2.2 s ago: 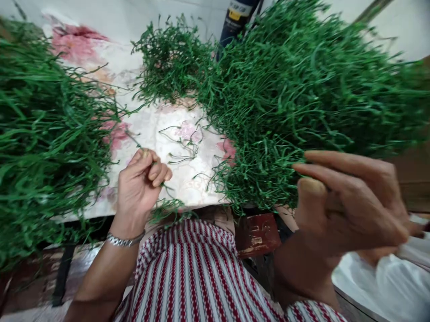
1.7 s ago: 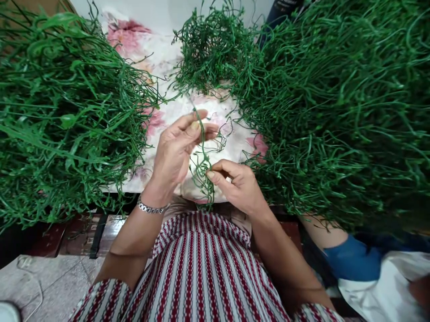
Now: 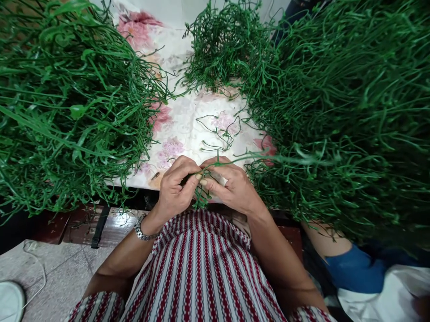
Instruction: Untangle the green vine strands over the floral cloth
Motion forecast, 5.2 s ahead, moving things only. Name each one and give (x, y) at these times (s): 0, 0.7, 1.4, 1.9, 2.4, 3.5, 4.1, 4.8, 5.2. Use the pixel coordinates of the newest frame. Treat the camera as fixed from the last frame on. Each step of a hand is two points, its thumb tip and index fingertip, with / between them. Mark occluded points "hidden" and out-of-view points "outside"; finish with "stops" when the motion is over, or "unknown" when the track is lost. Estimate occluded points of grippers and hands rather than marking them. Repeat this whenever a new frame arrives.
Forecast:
branched green vine sprig: (205, 172) (205, 170) (204, 182) (203, 201) (187, 177) (202, 186) (201, 195) (198, 186) (197, 176)
handful of green vine tips: hidden hidden hidden hidden (217, 192) (209, 188) (207, 198) (220, 191) (214, 179)
left hand: (200, 175)/(204, 176) (202, 176)/(202, 183) (201, 183)/(201, 191) (204, 201)/(202, 208) (196, 171)/(197, 175) (204, 185)/(198, 192) (204, 197)/(196, 202) (200, 184)/(197, 188) (205, 177)/(199, 176)
right hand: (201, 179)/(198, 173) (201, 186)/(198, 171) (212, 186)/(207, 189) (206, 204)/(212, 215) (215, 188)/(209, 197) (202, 191)/(209, 198) (205, 201)/(212, 207) (215, 197)/(218, 206) (207, 178)/(205, 178)

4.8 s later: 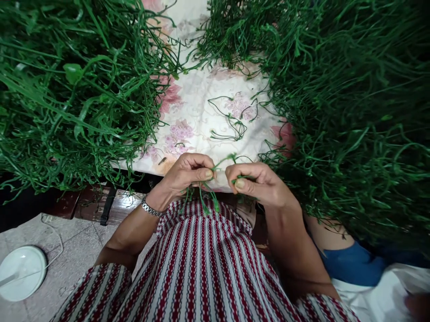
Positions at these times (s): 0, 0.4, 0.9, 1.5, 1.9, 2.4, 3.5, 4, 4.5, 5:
branched green vine sprig: (210, 174) (210, 163) (213, 167) (217, 168) (214, 166) (207, 157) (203, 159) (199, 145) (202, 146) (202, 147)
handful of green vine tips: (236, 182) (229, 168) (231, 171) (232, 173) (231, 170) (229, 172) (225, 177) (259, 172) (296, 185) (258, 173)
left hand: (213, 173)/(209, 176) (220, 166)/(213, 164) (217, 166)/(212, 162) (220, 167)/(216, 168) (218, 162)/(214, 166) (217, 154)/(210, 160) (214, 157)/(206, 165) (207, 143)/(197, 144) (211, 147)/(203, 149) (207, 150)/(202, 155)
right hand: (231, 188)/(233, 198) (221, 167)/(218, 167) (217, 170)/(218, 172) (222, 174)/(224, 177) (218, 169)/(218, 174) (212, 172)/(213, 177) (210, 181)/(212, 186) (268, 163)/(255, 168) (258, 183)/(256, 167) (233, 173)/(234, 149)

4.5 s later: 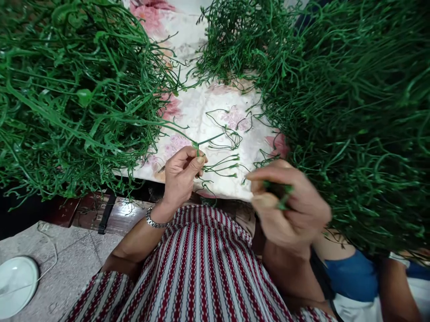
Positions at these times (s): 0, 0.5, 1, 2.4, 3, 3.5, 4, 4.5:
branched green vine sprig: (199, 156) (199, 157) (201, 158) (195, 159) (208, 166) (203, 146) (199, 135) (194, 103)
handful of green vine tips: (279, 192) (250, 181) (217, 170) (223, 189) (221, 201) (241, 178) (227, 181) (234, 215)
left hand: (207, 156)/(199, 158) (204, 160)/(199, 164) (207, 161)/(202, 164) (208, 158)/(202, 163) (222, 171)/(212, 176) (214, 153)/(206, 156) (217, 138)/(206, 148) (212, 112)/(201, 123)
right hand: (247, 190)/(245, 176) (227, 181)/(228, 159) (213, 167)/(208, 163) (211, 184)/(214, 195) (209, 199)/(223, 207) (230, 175)/(222, 182) (210, 184)/(215, 186) (219, 208)/(220, 219)

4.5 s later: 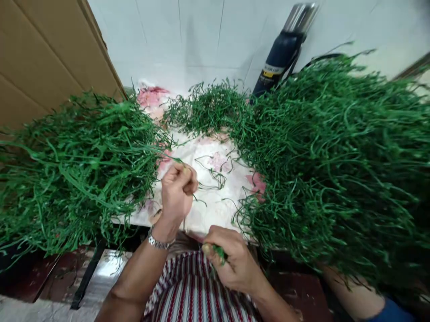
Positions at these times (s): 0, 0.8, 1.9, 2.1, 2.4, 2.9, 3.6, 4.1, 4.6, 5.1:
branched green vine sprig: (180, 163) (199, 193) (133, 158) (131, 165) hidden hidden hidden hidden hidden hidden
small bunch of thin green strands: (214, 174) (214, 174) (214, 174) (214, 174) (214, 174) (214, 174) (203, 161) (205, 170) hidden hidden
left hand: (193, 168)/(186, 175) (207, 200)/(205, 208) (137, 160)/(143, 150) (137, 178)/(137, 156) (154, 213)/(149, 197) (141, 173)/(137, 156) (149, 194)/(149, 178) unknown
right hand: (205, 247)/(206, 259) (260, 209)/(272, 190) (167, 202)/(160, 177) (140, 175)/(132, 158) (138, 162)/(142, 160) (190, 182)/(185, 174) (213, 168)/(208, 165) (216, 178)/(210, 176) (330, 215)/(322, 203) (357, 248)/(346, 232)

